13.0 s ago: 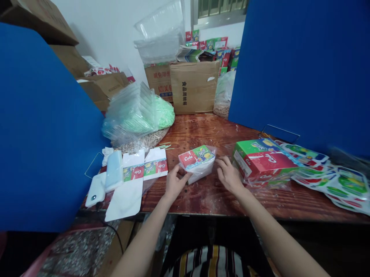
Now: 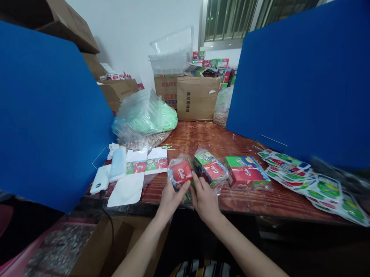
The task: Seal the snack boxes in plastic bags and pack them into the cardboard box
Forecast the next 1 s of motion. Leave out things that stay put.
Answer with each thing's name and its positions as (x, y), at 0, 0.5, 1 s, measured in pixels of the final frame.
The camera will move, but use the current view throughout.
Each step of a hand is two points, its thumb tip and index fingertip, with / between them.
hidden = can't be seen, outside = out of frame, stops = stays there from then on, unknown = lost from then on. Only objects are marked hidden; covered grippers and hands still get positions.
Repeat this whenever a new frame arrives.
bagged red and green snack box: (181, 175) (195, 177) (174, 185)
bagged red and green snack box: (210, 167) (211, 166) (199, 177)
left hand: (187, 182)/(178, 171) (190, 170)/(181, 171) (176, 190)/(180, 184)
right hand: (191, 183)/(191, 171) (217, 157)/(218, 155) (197, 188)/(200, 168)

